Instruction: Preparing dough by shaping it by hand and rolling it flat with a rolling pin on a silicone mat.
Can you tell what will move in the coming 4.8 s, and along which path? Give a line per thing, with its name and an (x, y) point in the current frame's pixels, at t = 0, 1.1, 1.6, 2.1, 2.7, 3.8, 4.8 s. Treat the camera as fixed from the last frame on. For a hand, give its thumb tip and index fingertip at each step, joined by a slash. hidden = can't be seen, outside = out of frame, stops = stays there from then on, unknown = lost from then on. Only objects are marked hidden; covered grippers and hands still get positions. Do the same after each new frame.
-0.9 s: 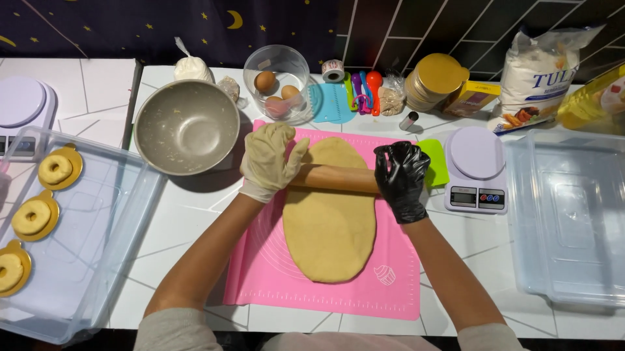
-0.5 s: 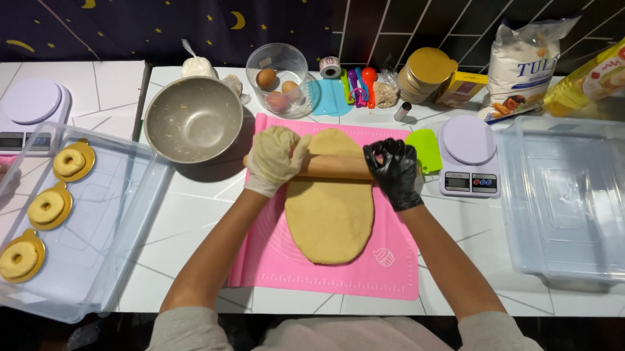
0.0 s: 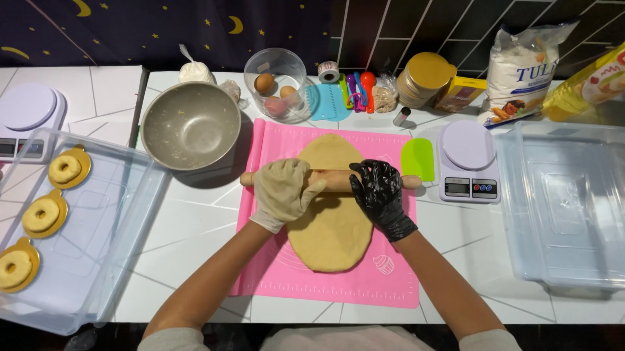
wooden rolling pin: (331, 180) (332, 206) (333, 225) (330, 250) (330, 241) (331, 215) (329, 209)
left hand: (317, 174)/(301, 166) (311, 185)/(303, 183) (326, 202)/(312, 170) (324, 264)/(315, 234) (315, 242)/(304, 236) (322, 197)/(307, 162) (316, 181)/(298, 144)
right hand: (355, 174)/(355, 160) (363, 195)/(373, 186) (349, 202)/(353, 181) (344, 259)/(346, 233) (347, 243)/(350, 225) (354, 199)/(353, 178) (354, 184)/(358, 159)

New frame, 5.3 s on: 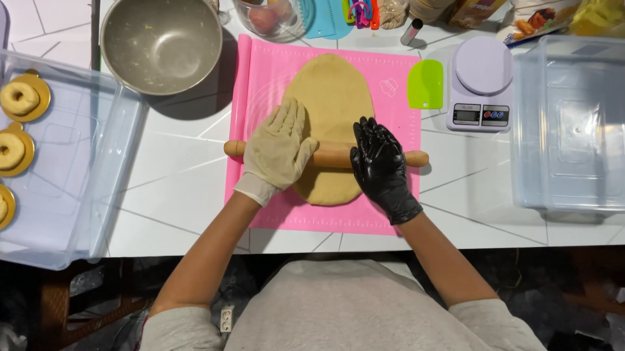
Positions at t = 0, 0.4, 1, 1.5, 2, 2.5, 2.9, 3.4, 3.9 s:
wooden rolling pin: (326, 154) (327, 189) (328, 131) (326, 168) (326, 173) (323, 201) (322, 197) (325, 192) (323, 210)
left hand: (315, 143)/(304, 107) (310, 206)/(302, 172) (312, 88)/(291, 50) (311, 172)/(308, 136) (316, 127)/(297, 85) (317, 187)/(292, 136) (315, 175)/(292, 128) (319, 173)/(292, 125) (292, 204)/(286, 165)
right hand: (354, 151)/(355, 124) (359, 216)/(357, 188) (357, 104)/(363, 75) (350, 182)/(351, 156) (357, 125)/(361, 106) (343, 188)/(337, 157) (344, 175)/(339, 147) (344, 174)/(337, 150) (333, 223)/(334, 191)

